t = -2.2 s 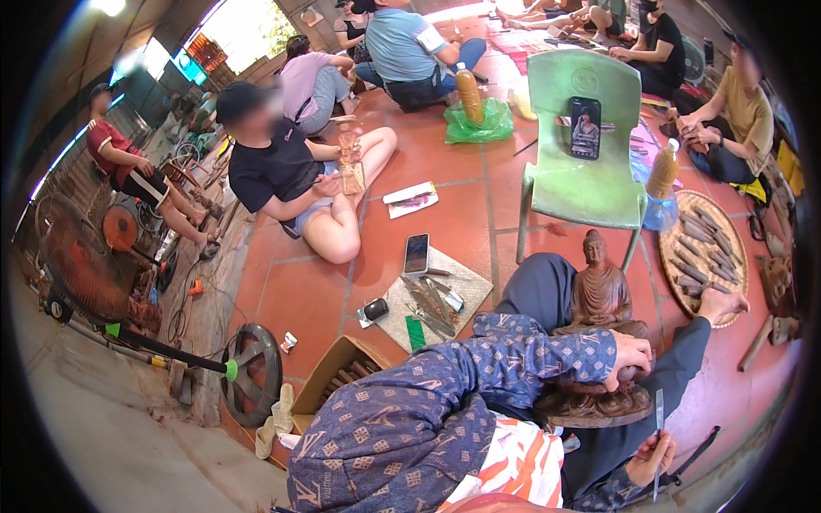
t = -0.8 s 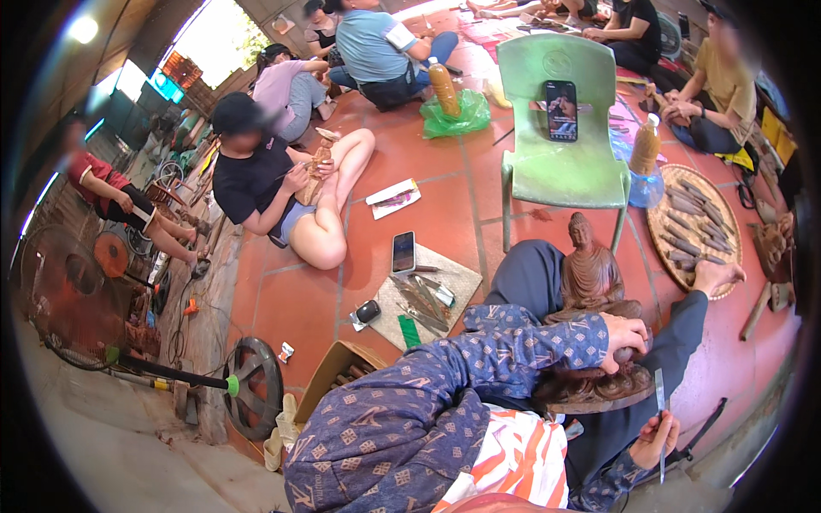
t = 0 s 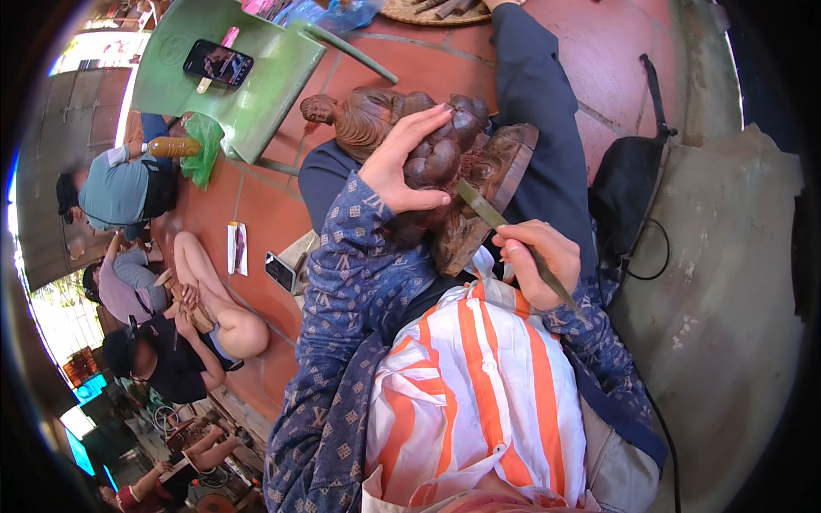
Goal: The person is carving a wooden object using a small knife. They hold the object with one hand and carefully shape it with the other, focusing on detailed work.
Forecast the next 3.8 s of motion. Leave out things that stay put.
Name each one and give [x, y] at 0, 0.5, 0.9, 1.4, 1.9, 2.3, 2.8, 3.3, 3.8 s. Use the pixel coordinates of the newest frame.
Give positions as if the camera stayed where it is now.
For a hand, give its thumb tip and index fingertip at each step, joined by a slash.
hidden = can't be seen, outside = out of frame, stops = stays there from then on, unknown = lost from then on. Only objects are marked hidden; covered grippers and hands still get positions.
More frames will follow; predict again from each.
flat metal chisel with square tip: [520, 248] [500, 257] [495, 268] [495, 269] [483, 267] [484, 268] [482, 268] [492, 268] [496, 268]
left hand: [446, 199]/[449, 116] [454, 206]/[455, 126] [462, 210]/[461, 143] [459, 204]/[463, 138] [447, 204]/[453, 141] [445, 211]/[451, 144] [449, 207]/[450, 142] [456, 203]/[449, 140] [456, 203]/[453, 142]
right hand: [511, 243]/[504, 229] [483, 242]/[479, 230] [482, 251]/[478, 240] [479, 249]/[477, 240] [463, 249]/[466, 239] [462, 253]/[467, 245] [466, 251]/[469, 239] [472, 248]/[473, 234] [482, 243]/[480, 235]

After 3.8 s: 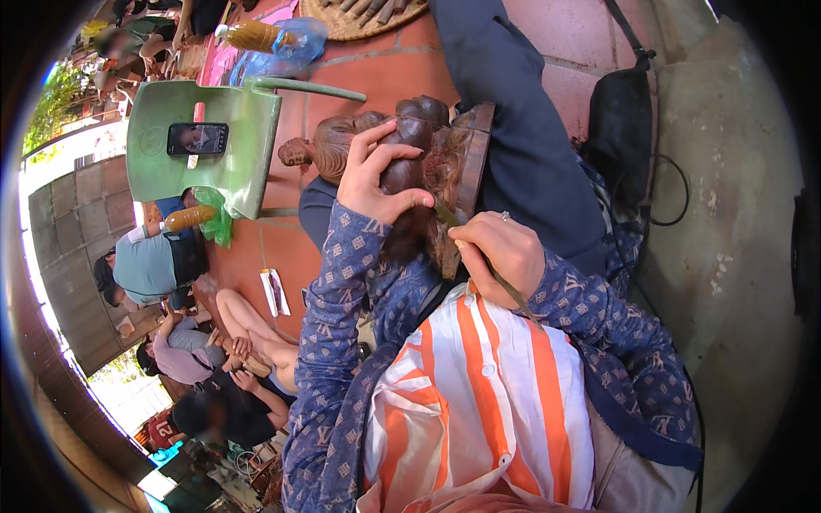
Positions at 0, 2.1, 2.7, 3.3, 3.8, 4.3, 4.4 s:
flat metal chisel with square tip: [486, 262] [511, 218] [514, 217] [515, 220] [501, 223] [492, 213] [514, 211]
left hand: [436, 205]/[415, 147] [444, 196]/[405, 115] [390, 176]/[372, 130] [439, 184]/[403, 118] [435, 197]/[401, 123] [432, 198]/[400, 123] [441, 191]/[406, 122]
right hand: [467, 240]/[459, 233] [489, 205]/[477, 205] [499, 207]/[485, 202] [485, 208]/[472, 204] [478, 210]/[466, 207] [478, 205]/[466, 202] [489, 200]/[478, 197]

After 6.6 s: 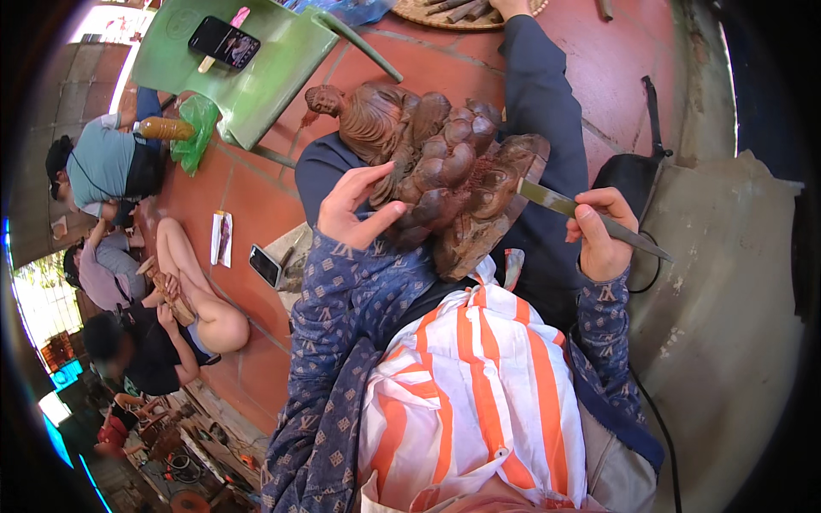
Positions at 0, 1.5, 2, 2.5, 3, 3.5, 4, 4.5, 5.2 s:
flat metal chisel with square tip: [594, 219] [599, 156] [581, 154] [580, 159] [604, 185] [449, 210] [293, 278] [319, 305] hidden
left hand: [399, 210]/[389, 164] [454, 210]/[421, 149] [452, 206]/[421, 147] [461, 186]/[427, 120] [451, 187]/[443, 128] [403, 225]/[396, 216] [311, 287]/[314, 293] [333, 293]/[341, 302] [336, 261]/[333, 275]
right hand: [581, 202]/[576, 198] [598, 125]/[571, 105] [571, 120]/[545, 107] [568, 124]/[543, 112] [588, 146]/[557, 146] [504, 206]/[512, 186] [605, 115]/[587, 117] [600, 113]/[586, 116] [598, 116]/[586, 119]

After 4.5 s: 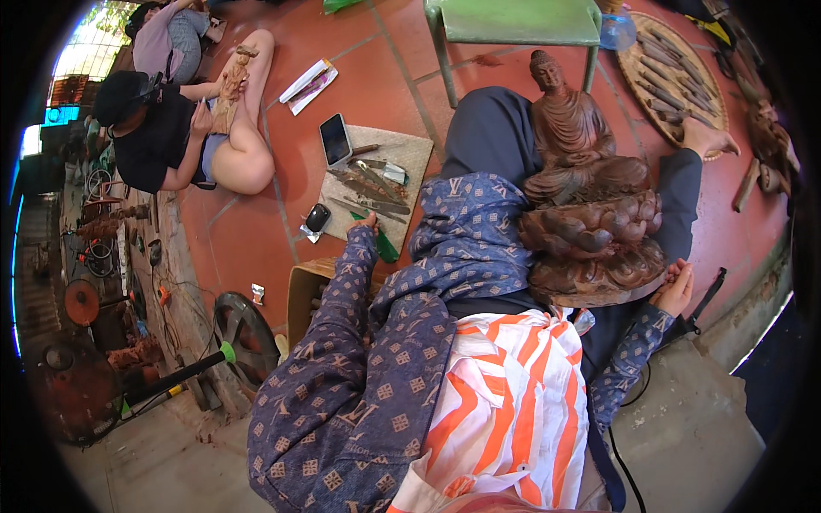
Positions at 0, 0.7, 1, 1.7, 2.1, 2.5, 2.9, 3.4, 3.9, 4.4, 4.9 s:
dark carving knife with pointed tip: hidden [380, 184] [376, 182] [519, 116] [636, 332] [638, 321] [610, 301] [635, 301] [633, 308] [634, 306] [646, 304]
left hand: [373, 207]/[373, 220] [402, 186]/[387, 194] [395, 188]/[383, 194] [519, 157]/[515, 162] [578, 301]/[602, 292] [584, 230]/[642, 207] [586, 224]/[637, 219] [616, 233]/[631, 215] [593, 242]/[634, 225] [600, 243]/[634, 226] [600, 240]/[638, 228]
right hand: [691, 268]/[681, 260] [689, 268]/[679, 262] [687, 265]/[679, 260] [697, 287]/[690, 270] [623, 317]/[621, 313] [634, 304]/[643, 300] [613, 279]/[621, 280] [633, 284]/[639, 283] [624, 281]/[632, 281] [625, 281]/[634, 279] [636, 278]/[643, 279]

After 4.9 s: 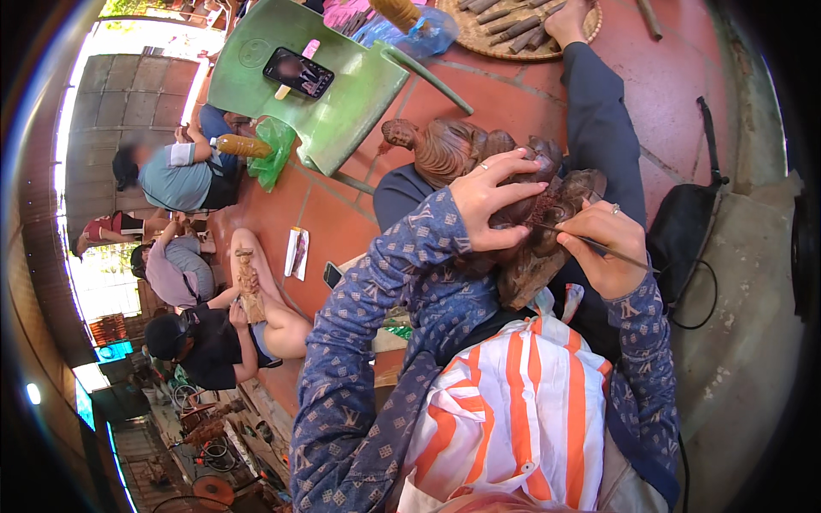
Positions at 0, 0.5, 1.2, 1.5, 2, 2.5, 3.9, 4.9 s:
dark carving knife with pointed tip: [595, 245] [610, 232] [610, 228] [620, 221] [611, 225] [602, 220] [609, 234] [610, 238]
left hand: [522, 227]/[542, 185] [542, 230]/[541, 185] [541, 231]/[536, 188] [544, 215]/[535, 178] [510, 204]/[517, 160] [533, 223]/[529, 187] [531, 222]/[527, 184] [548, 234]/[541, 187]
right hand: [564, 235]/[570, 229] [576, 224]/[579, 218] [580, 222]/[580, 216] [595, 213]/[595, 210] [585, 217]/[584, 215] [570, 216]/[569, 217] [584, 221]/[573, 220] [587, 223]/[579, 219]

